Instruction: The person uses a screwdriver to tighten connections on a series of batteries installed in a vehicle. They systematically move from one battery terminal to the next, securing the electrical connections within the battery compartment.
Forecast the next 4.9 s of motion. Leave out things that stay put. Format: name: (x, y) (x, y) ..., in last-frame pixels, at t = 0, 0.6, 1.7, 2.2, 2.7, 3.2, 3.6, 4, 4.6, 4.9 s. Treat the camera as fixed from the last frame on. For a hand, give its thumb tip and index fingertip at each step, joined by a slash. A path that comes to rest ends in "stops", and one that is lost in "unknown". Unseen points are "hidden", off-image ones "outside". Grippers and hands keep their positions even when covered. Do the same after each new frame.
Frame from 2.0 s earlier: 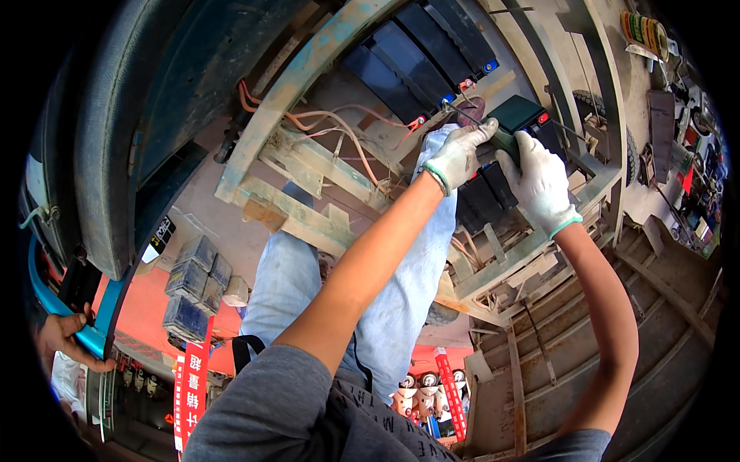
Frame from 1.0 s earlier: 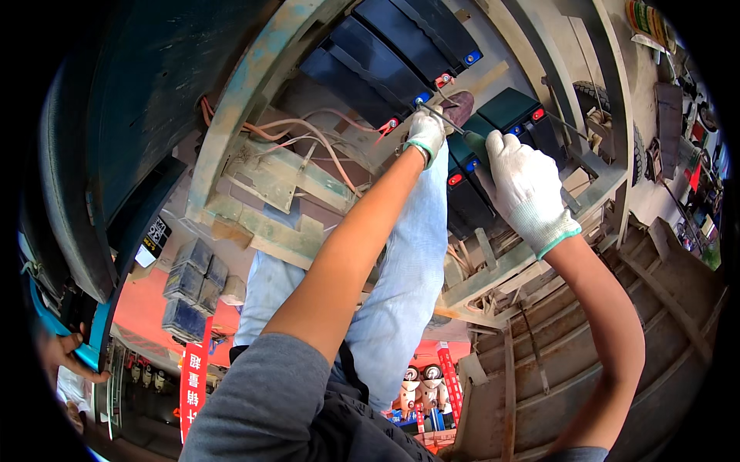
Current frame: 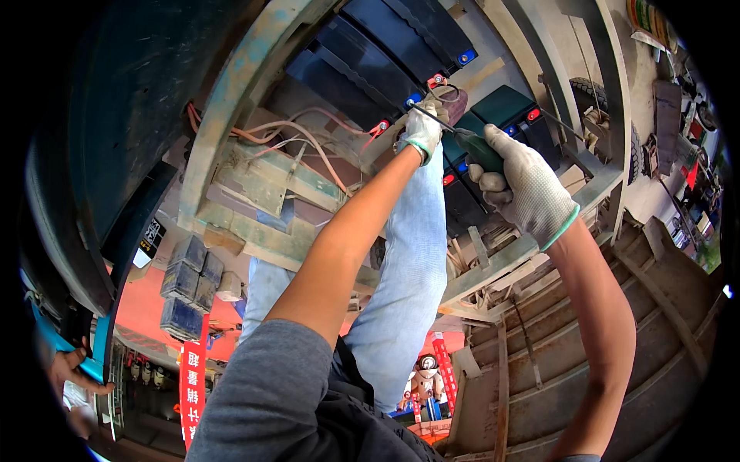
green-handled screwdriver: (454, 131) (444, 137) (427, 137) (533, 193) hidden hidden hidden hidden hidden hidden
left hand: (429, 102)/(440, 104) (431, 102)/(442, 104) (435, 107)/(444, 109) (373, 198)/(383, 196) (162, 337)/(173, 311) unknown
right hand: (482, 137)/(479, 155) (465, 153)/(467, 169) (436, 173)/(448, 176) (492, 274)/(507, 231) unknown

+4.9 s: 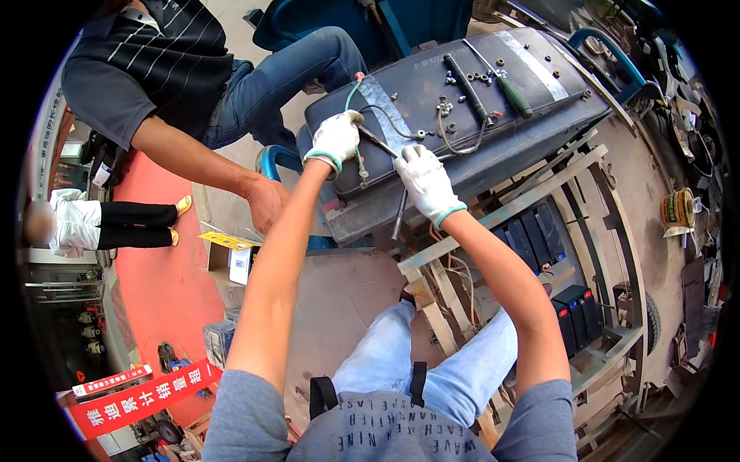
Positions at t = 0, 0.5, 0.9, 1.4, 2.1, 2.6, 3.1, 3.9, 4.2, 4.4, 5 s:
Y-shaped socket wrench: (401, 161) (534, 238) (560, 332) (551, 299) (542, 285) (544, 277) (545, 288) (550, 285) stops
green cable with red cap: (351, 125) (346, 107) (346, 107) (346, 107) hidden hidden hidden hidden hidden hidden hidden
left hand: (351, 124)/(357, 122) (344, 117)/(332, 103) (489, 266)/(491, 264) (499, 297)/(500, 299) (501, 303)/(500, 305) (550, 251)/(553, 263) (569, 272)/(570, 269) (573, 259)/(564, 258) (522, 293)/(524, 294) (526, 291)/(530, 292) (531, 292)/(532, 297)
right hand: (408, 172)/(404, 166) (533, 207)/(535, 209) (574, 308)/(561, 300) (552, 288)/(545, 288) (541, 284)/(542, 283) (539, 288)/(539, 288) (534, 284)/(532, 283) (541, 274)/(542, 275) (539, 287)/(538, 286) stops

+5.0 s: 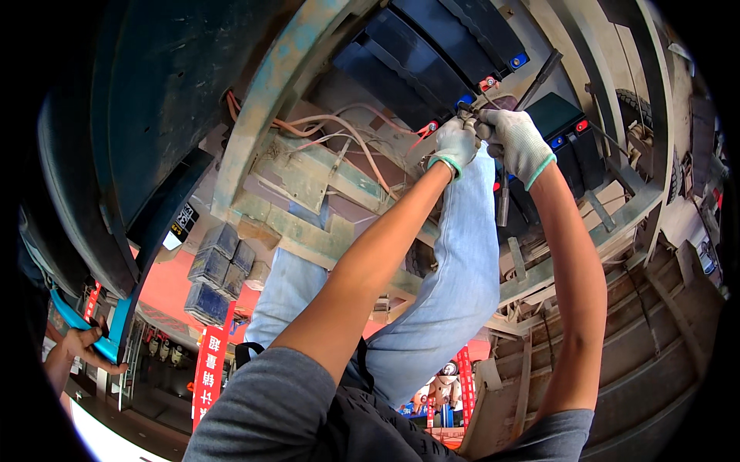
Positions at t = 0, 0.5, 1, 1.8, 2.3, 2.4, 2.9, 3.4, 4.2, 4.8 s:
Y-shaped socket wrench: (506, 122) (485, 129) (479, 128) (490, 133) (486, 127) (487, 128) (488, 132) (488, 137) (379, 385) hidden
left hand: (472, 121)/(477, 128) (469, 148)/(483, 191) (467, 140)/(471, 186) (489, 151)/(498, 174) (485, 154)/(491, 173) (484, 153)/(490, 172) (482, 148)/(488, 169) (479, 160)/(482, 171) (384, 351)/(387, 328) (38, 286)/(46, 269)
right hand: (484, 137)/(479, 135) (465, 114)/(464, 126) (468, 102)/(470, 119) (496, 127)/(495, 120) (489, 128)/(492, 125) (489, 127)/(493, 124) (487, 122)/(491, 119) (483, 122)/(489, 124) (415, 329)/(429, 331) unknown

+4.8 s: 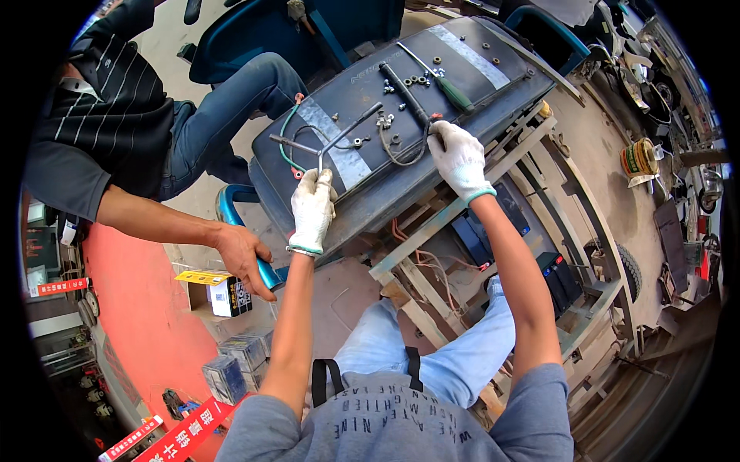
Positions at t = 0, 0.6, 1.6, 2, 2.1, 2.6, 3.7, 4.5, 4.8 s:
green-handled screwdriver: (436, 76) (432, 78) (568, 244) (566, 321) (562, 327) (479, 293) (542, 317) (533, 336) (520, 316)
Y-shaped socket wrench: (320, 152) (354, 117) stops
black cable with red cap: (309, 128) (309, 128) (309, 128) (309, 128) (309, 128) (309, 128) (309, 128) (269, 64) (433, 277)
left hand: (331, 171)/(335, 177) (350, 159)/(339, 149) (427, 75)/(423, 73) (425, 68)/(417, 66) (429, 72)/(418, 69) (452, 294)/(459, 295) (307, 135)/(307, 132) (269, 82)/(281, 79) (422, 267)/(436, 267)
right hand: (437, 141)/(439, 133) (453, 105)/(459, 92) (558, 261)/(550, 257) (551, 326)/(546, 326) (542, 331)/(536, 331) (454, 317)/(461, 305) (514, 335)/(516, 328) (504, 345)/(503, 339) (491, 329)/(490, 324)

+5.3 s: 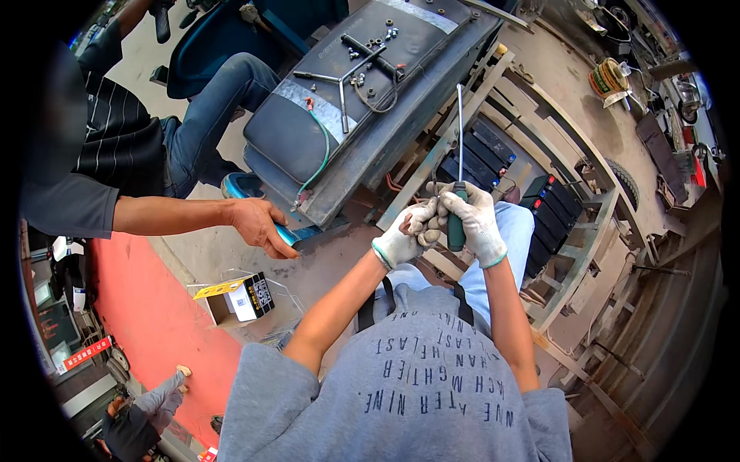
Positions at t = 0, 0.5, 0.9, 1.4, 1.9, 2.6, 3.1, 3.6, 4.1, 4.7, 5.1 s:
green-handled screwdriver: (460, 176) (360, 80) (339, 64) (426, 116) (456, 140) (462, 131) (441, 126) (386, 67) (456, 40) (474, 189) (480, 189)
green cable with red cap: (327, 150) (326, 146) (252, 148) (267, 117) (367, 79) (408, 68) (415, 88) (244, 170) (230, 110) (348, 38) (355, 37)
black cable with red cap: (436, 185) (308, 133) (317, 120) stops
left hand: (433, 198)/(439, 209) (322, 174)/(310, 163) (274, 179)/(269, 183) (316, 140)/(316, 138) (401, 113)/(404, 113) (425, 99)/(431, 105) (421, 123)/(427, 121) (315, 195)/(323, 190) (312, 147)/(315, 134) (367, 96)/(388, 90) (389, 107)/(402, 105)
right hand: (444, 193)/(439, 191) (349, 90)/(350, 92) (325, 77)/(327, 78) (406, 130)/(401, 136) (431, 164)/(436, 163) (441, 155)/(446, 153) (426, 158)/(434, 152) (368, 79)/(375, 82) (464, 53)/(444, 56) (500, 227)/(492, 195) (515, 215)/(498, 199)

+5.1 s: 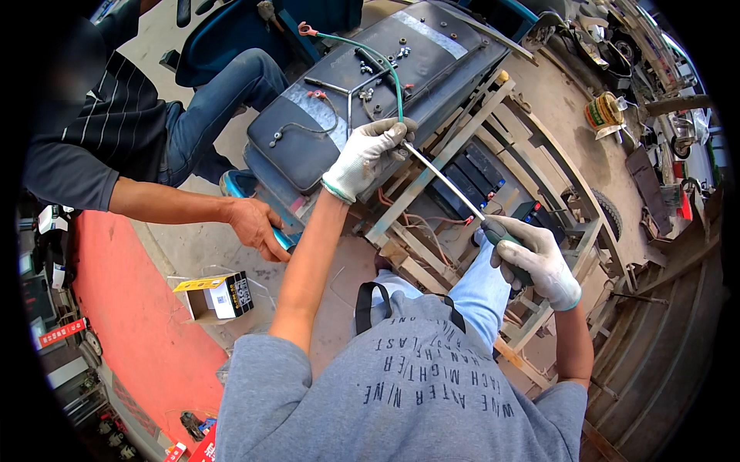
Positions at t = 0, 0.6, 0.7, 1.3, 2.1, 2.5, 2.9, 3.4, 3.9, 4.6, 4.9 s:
green-handled screwdriver: (476, 214) (477, 195) (478, 172) (468, 177) (460, 163) (457, 168) (457, 168) (426, 151) (418, 136) (402, 127) (406, 136)
green cable with red cap: (382, 58) (383, 62) (366, 59) (365, 76) (320, 83) (307, 83) (310, 80) (290, 82) (292, 82) (303, 70) (292, 72)
left hand: (400, 127)/(412, 126) (398, 123)/(406, 120) (389, 119)/(398, 116) (368, 129)/(387, 125) (345, 125)/(359, 121) (339, 125)/(353, 119) (337, 125)/(351, 119) (326, 117)/(334, 114) (317, 115)/(325, 109) (314, 94)/(326, 94) (319, 99)/(324, 98)
right hand: (507, 240)/(492, 223) (515, 210)/(515, 192) (541, 183)/(525, 178) (526, 179)/(506, 189) (525, 164)/(509, 161) (519, 176)/(506, 174) (524, 178)/(510, 172) (493, 148)/(479, 150) (477, 139)/(468, 135) (458, 131)/(447, 130) (456, 138)/(448, 138)

